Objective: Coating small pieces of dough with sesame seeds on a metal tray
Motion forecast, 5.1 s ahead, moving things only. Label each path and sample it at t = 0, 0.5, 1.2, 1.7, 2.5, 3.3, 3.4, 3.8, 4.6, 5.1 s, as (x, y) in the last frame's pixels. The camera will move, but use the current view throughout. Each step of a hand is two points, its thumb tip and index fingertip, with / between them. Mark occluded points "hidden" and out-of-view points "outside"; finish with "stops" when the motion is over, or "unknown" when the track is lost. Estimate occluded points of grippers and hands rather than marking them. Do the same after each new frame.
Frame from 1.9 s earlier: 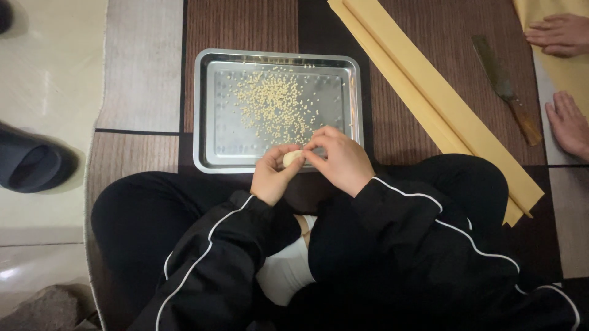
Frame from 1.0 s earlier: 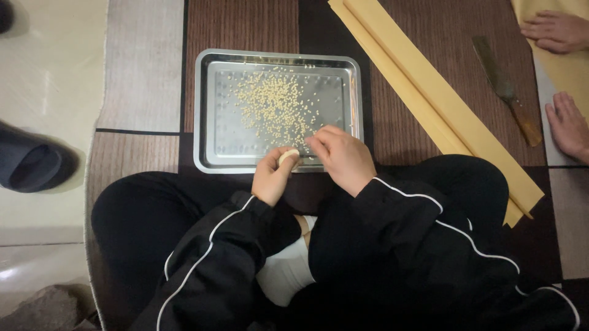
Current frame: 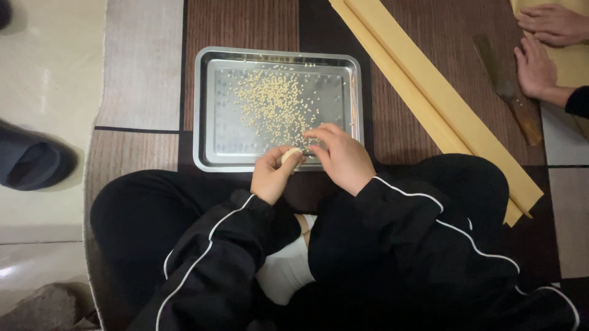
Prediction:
left hand: (301, 155)/(300, 150) (304, 155)/(305, 154) (300, 155)/(302, 152) (299, 162)/(301, 159) (294, 153)/(300, 154) (290, 148)/(296, 155) (288, 149)/(294, 155) (282, 149)/(289, 149) (282, 138)/(284, 142) (284, 145)/(284, 143)
right hand: (311, 146)/(312, 145) (307, 151)/(314, 154) (308, 154)/(306, 154) (302, 154)/(310, 159) (304, 156)/(300, 153) (308, 152)/(302, 134) (304, 156)/(298, 143) (298, 152)/(292, 148) (302, 99)/(304, 99) (277, 120)/(285, 130)

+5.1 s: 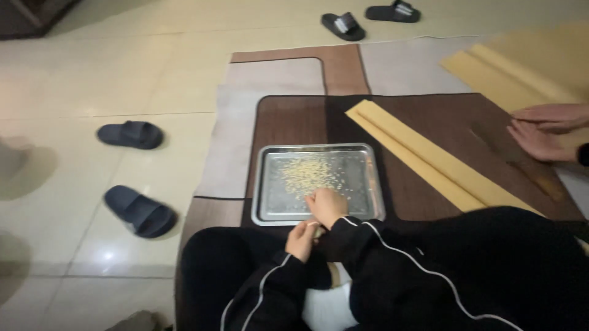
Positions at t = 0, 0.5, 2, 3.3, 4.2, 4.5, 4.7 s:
pale lump of dough: (316, 231) (300, 240) (306, 225) (321, 224) (334, 225) (330, 225) (328, 224)
left hand: (318, 224)/(319, 223) (300, 228)/(301, 231) (310, 218)/(318, 228) (318, 223)/(324, 216) (336, 233)/(334, 225) (332, 229)/(329, 222) (330, 227)/(328, 221)
right hand: (308, 200)/(316, 208) (336, 197)/(342, 194) (371, 197)/(370, 194) (353, 227)/(351, 225) (342, 220)/(350, 224) (348, 210)/(354, 215) (349, 211)/(351, 212)

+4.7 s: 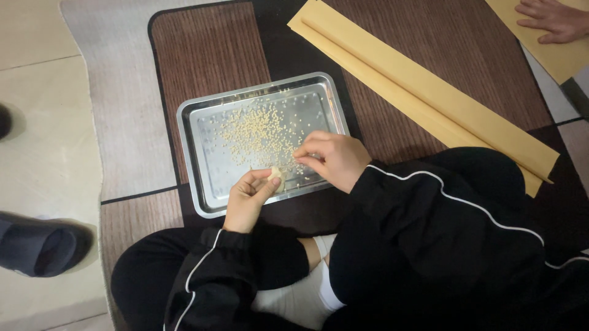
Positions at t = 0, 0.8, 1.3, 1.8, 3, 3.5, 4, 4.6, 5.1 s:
right hand: (301, 162)/(303, 162) (297, 167)/(294, 166) (294, 170)/(304, 173) (299, 164)/(295, 150) (301, 154)/(298, 142) (292, 170)/(292, 171) (301, 147)/(309, 150) (292, 177)/(293, 177) (300, 157)/(312, 164)

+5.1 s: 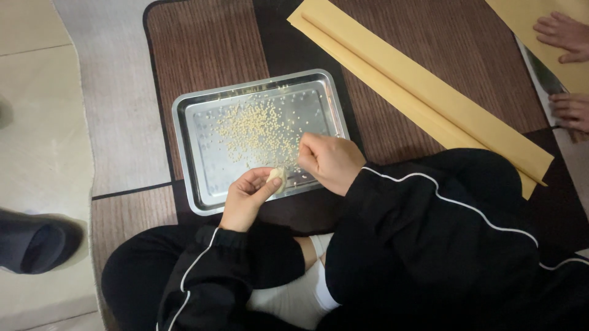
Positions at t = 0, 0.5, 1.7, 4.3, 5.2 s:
pale lump of dough: (276, 178) (269, 194) hidden (297, 196) (271, 194)
left hand: (282, 182)/(278, 170) (267, 178)/(281, 172) (269, 180)/(282, 182) (292, 204)/(298, 189) (288, 189)/(292, 182)
right hand: (300, 153)/(313, 161) (292, 167)/(287, 166) (295, 163)/(305, 167) (315, 182)/(317, 184) (320, 188)/(318, 181)

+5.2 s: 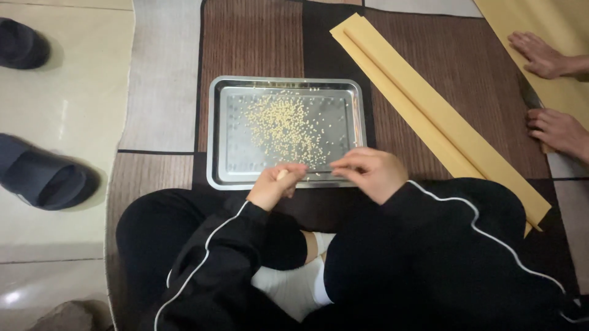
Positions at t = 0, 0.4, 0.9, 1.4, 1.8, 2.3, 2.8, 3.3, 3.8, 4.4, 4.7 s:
pale lump of dough: (283, 175) (292, 183) (293, 184) (297, 182) (300, 180) (305, 178) (307, 179) (302, 176) (289, 181) stops
left hand: (300, 174)/(304, 168) (312, 185)/(316, 179) (307, 187)/(311, 186) (268, 154)/(275, 165) (275, 154)/(281, 160) (307, 179)/(308, 167) (309, 181)/(306, 168) (303, 176)/(303, 165) (303, 175)/(309, 171) (306, 177)/(307, 176) (304, 176)/(306, 176)
right hand: (336, 175)/(334, 168) (316, 185)/(313, 181) (317, 186)/(317, 185) (338, 147)/(346, 161) (339, 150)/(345, 158) (318, 180)/(317, 177) (316, 178)/(319, 176) (324, 160)/(329, 166) (318, 175)/(315, 170) (315, 176)/(307, 173) (314, 177)/(311, 175)

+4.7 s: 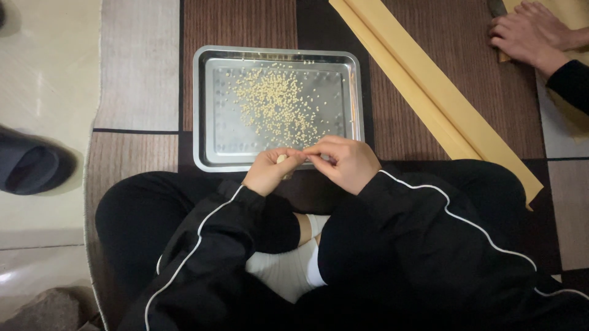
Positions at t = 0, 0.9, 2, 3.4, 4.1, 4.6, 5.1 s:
pale lump of dough: (283, 162) (261, 149) (285, 153) (299, 151) stops
left hand: (300, 158)/(303, 158) (283, 136)/(279, 134) (286, 144)/(286, 133) (298, 152)/(298, 137) (301, 152)/(296, 141) stops
right hand: (311, 160)/(308, 157) (329, 135)/(335, 135) (321, 145)/(317, 138) (326, 137)/(327, 142) (326, 141)/(332, 149) (316, 146)/(313, 140) (323, 140)/(327, 142)

